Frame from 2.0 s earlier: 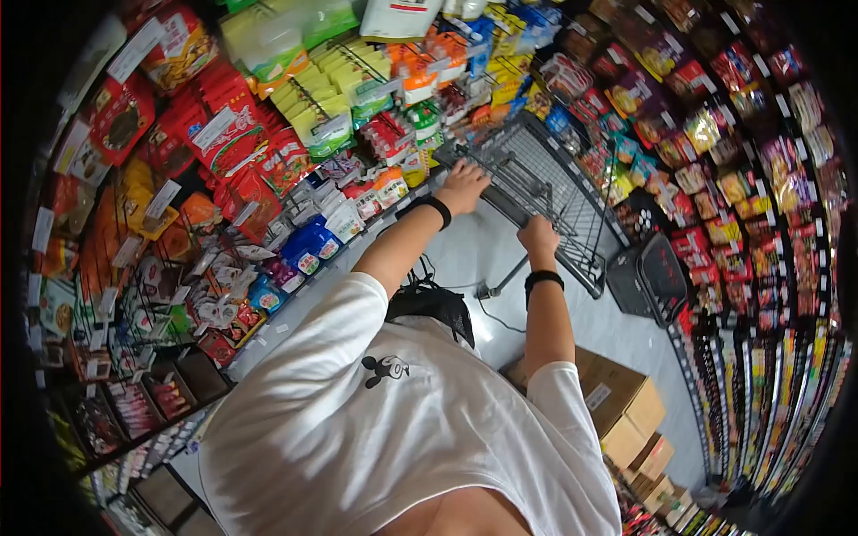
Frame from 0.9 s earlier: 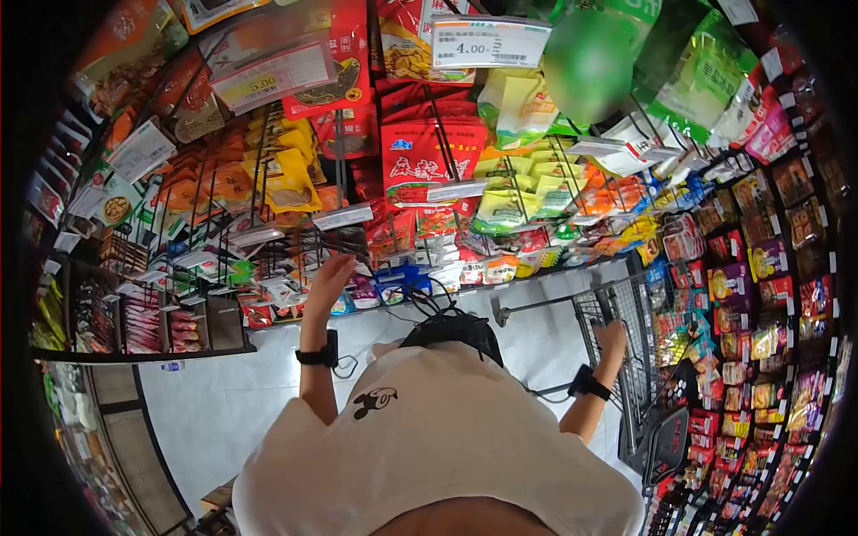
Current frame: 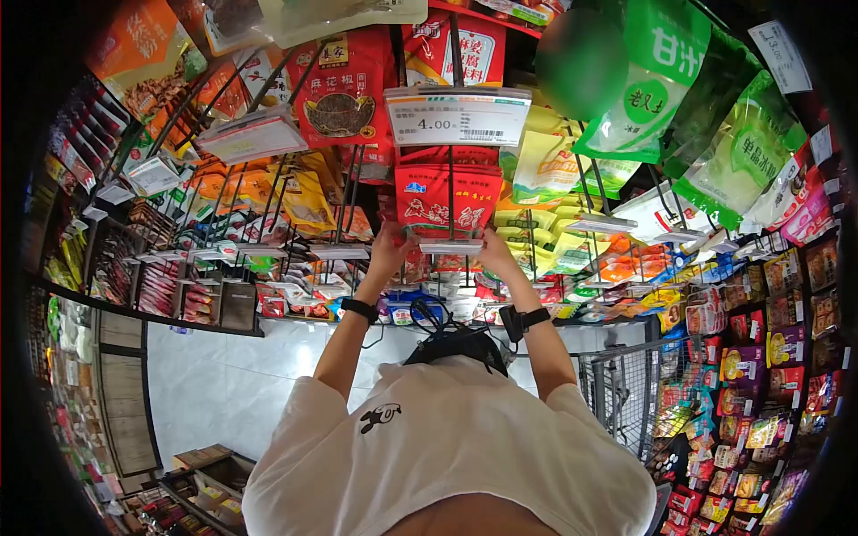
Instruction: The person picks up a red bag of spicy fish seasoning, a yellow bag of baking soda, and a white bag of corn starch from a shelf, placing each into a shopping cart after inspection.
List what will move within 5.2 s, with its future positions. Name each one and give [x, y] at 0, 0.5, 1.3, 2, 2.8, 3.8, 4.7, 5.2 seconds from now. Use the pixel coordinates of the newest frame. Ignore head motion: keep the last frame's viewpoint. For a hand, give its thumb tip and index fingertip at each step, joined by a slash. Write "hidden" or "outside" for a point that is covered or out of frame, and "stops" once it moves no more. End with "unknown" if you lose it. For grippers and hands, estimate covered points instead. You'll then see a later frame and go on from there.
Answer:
wire shopping cart: [622, 389] [622, 389] [622, 389] [622, 389] [622, 389] [636, 411] stops
red seasoning bag: [448, 200] [445, 228] [438, 292] [554, 365] [769, 404] [644, 374] [697, 368] [697, 385]
left hand: [414, 241]/[399, 228] [428, 269]/[429, 251] [411, 334]/[416, 317] [515, 401]/[529, 383] [760, 400]/[762, 396] [643, 378]/[641, 375] [701, 370]/[697, 369] [696, 398]/[696, 394]
right hand: [464, 249]/[473, 238] [456, 275]/[457, 257] [444, 343]/[451, 321] [545, 422]/[558, 400] [754, 419]/[756, 414] [618, 424]/[606, 426] [684, 410]/[663, 412] [705, 418]/[689, 412]

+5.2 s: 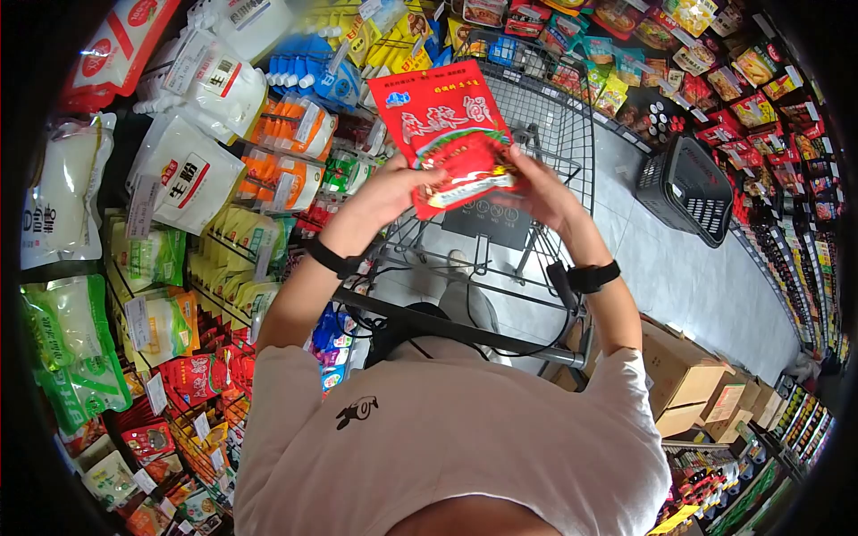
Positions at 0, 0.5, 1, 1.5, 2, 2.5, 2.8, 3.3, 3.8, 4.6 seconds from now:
red seasoning bag: [445, 137] [500, 205] [490, 215] [496, 216] [488, 215] [488, 228] stops
yellow and orange baking soda bag: [164, 326] [164, 326] [164, 326] [164, 326] [164, 326] [164, 326] [164, 326] [164, 326] [161, 322] [171, 361]
left hand: [443, 172]/[450, 155] [448, 181]/[448, 176] [464, 208]/[461, 209] [479, 194]/[479, 193] [258, 243]/[286, 212] [236, 423]/[238, 411] [232, 439]/[233, 428] [222, 426]/[220, 417] [196, 373]/[183, 367] [183, 386]/[183, 368]
right hand: [516, 148]/[501, 158] [534, 195]/[531, 186] [519, 205]/[519, 202] [526, 226]/[530, 224] [525, 208]/[529, 212] [482, 282]/[481, 259] [322, 378]/[319, 354] [211, 380]/[211, 374] [178, 312]/[170, 288] [178, 377]/[177, 360]

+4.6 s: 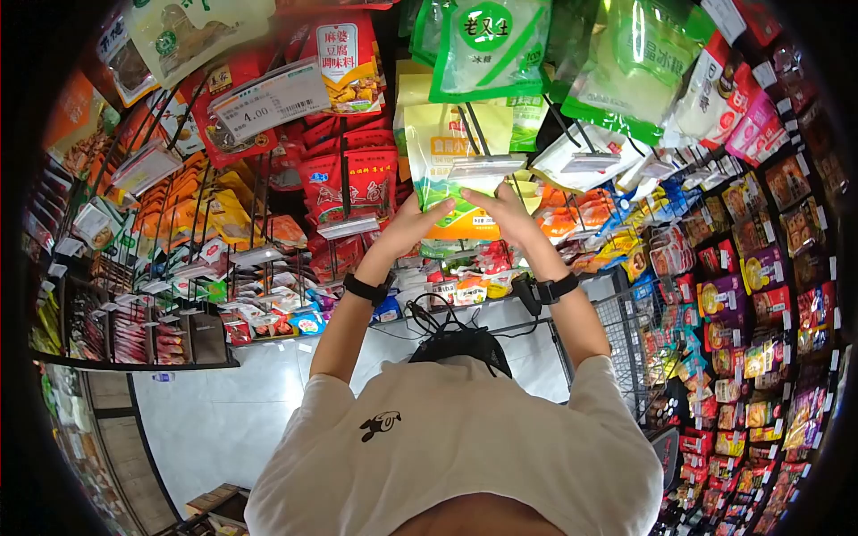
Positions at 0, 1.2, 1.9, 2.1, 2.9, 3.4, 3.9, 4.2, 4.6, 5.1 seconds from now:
yellow and orange baking soda bag: [460, 170] [481, 240] [653, 328] [675, 337] [594, 360] [602, 354] [603, 346] [593, 356] [610, 356] [610, 356]
left hand: [453, 200]/[456, 191] [464, 283]/[468, 266] [644, 354]/[645, 344] [674, 357]/[669, 358] [596, 387]/[595, 380] [611, 368]/[603, 374] [625, 360]/[622, 364] [655, 334]/[653, 336] [561, 287]/[563, 283] [380, 289]/[385, 282]
right hand: [467, 191]/[465, 181] [485, 276]/[482, 257] [661, 363]/[658, 352] [684, 364]/[681, 357] [609, 374]/[614, 367] [617, 367]/[624, 359] [614, 369]/[620, 351] [605, 366]/[614, 355] [644, 351]/[647, 345] [593, 299]/[595, 286]

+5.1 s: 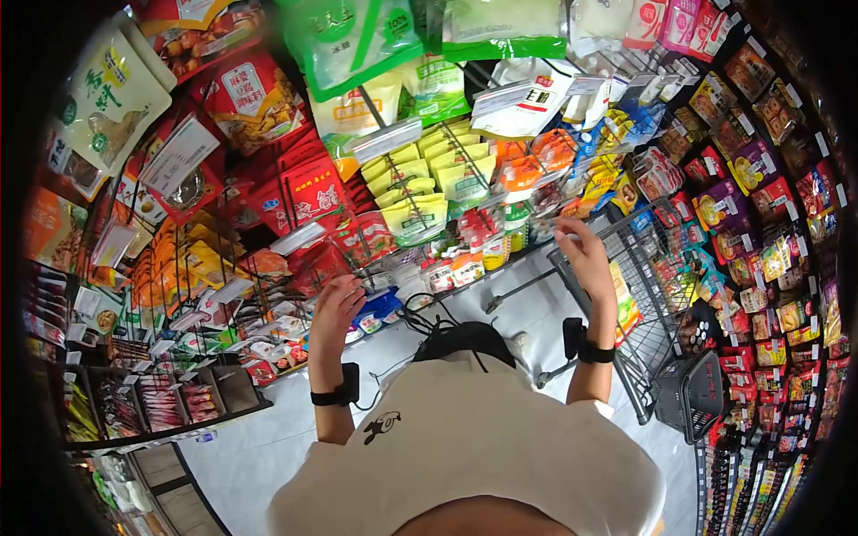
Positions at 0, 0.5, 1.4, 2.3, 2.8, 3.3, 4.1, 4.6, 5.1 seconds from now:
white corn starch bag: [526, 96] [526, 96] [528, 97] [541, 118] [553, 121] [572, 135] [595, 175] [654, 247] [696, 249]
left hand: [343, 287]/[348, 279] [364, 277]/[372, 271] [503, 124]/[494, 122] [543, 130]/[529, 125] [550, 133]/[538, 125] [567, 147]/[559, 139] [578, 190]/[573, 178] [632, 251]/[635, 241] [677, 249]/[677, 243]
right hand: [559, 236]/[559, 222] [576, 205]/[572, 199] [554, 129]/[555, 123] [561, 142]/[549, 137] [575, 141]/[564, 134] [590, 158]/[578, 151] [609, 206]/[601, 198] [653, 279]/[647, 271] [698, 272]/[691, 272]

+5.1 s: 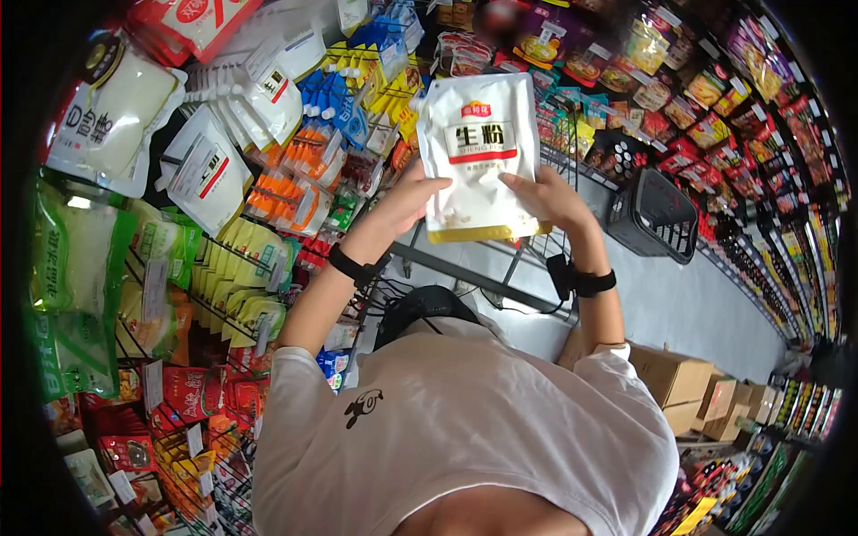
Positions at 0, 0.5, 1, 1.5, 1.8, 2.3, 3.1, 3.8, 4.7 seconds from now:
white corn starch bag: [483, 155] [484, 169] [486, 200] stops
left hand: [451, 182]/[457, 165] [490, 188]/[493, 190] [500, 221]/[501, 215] [503, 225]/[497, 218] [480, 198]/[479, 205] [437, 157]/[444, 157] [226, 343]/[227, 335] [254, 365]/[248, 361] [256, 347]/[245, 349]
right hand: [506, 180]/[504, 180] [506, 165]/[508, 151] [506, 186]/[503, 180] [505, 184]/[500, 166] [491, 208]/[494, 177] [490, 218]/[493, 178] [368, 206]/[366, 183] [253, 317]/[252, 307] [275, 310]/[273, 295]

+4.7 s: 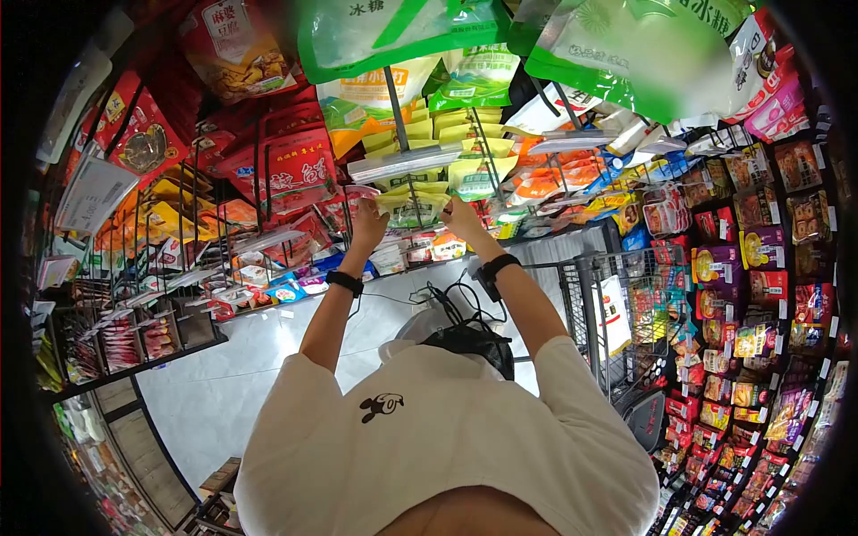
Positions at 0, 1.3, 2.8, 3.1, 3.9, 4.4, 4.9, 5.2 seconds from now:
yellow and green alkali powder bag: [412, 209] [417, 224] [505, 297] [589, 313] [684, 320] [641, 298] [629, 287] [626, 285]
left hand: [386, 217]/[372, 204] [412, 240]/[410, 234] [486, 334]/[490, 320] [568, 343]/[574, 316] [677, 334]/[673, 330] [631, 308]/[626, 308] [624, 298]/[618, 297] [626, 294]/[618, 291]
right hand: [439, 215]/[449, 204] [429, 248]/[422, 233] [514, 330]/[508, 312] [598, 348]/[603, 326] [678, 337]/[673, 335] [640, 311]/[638, 309] [632, 294]/[633, 287] [630, 298]/[629, 290]

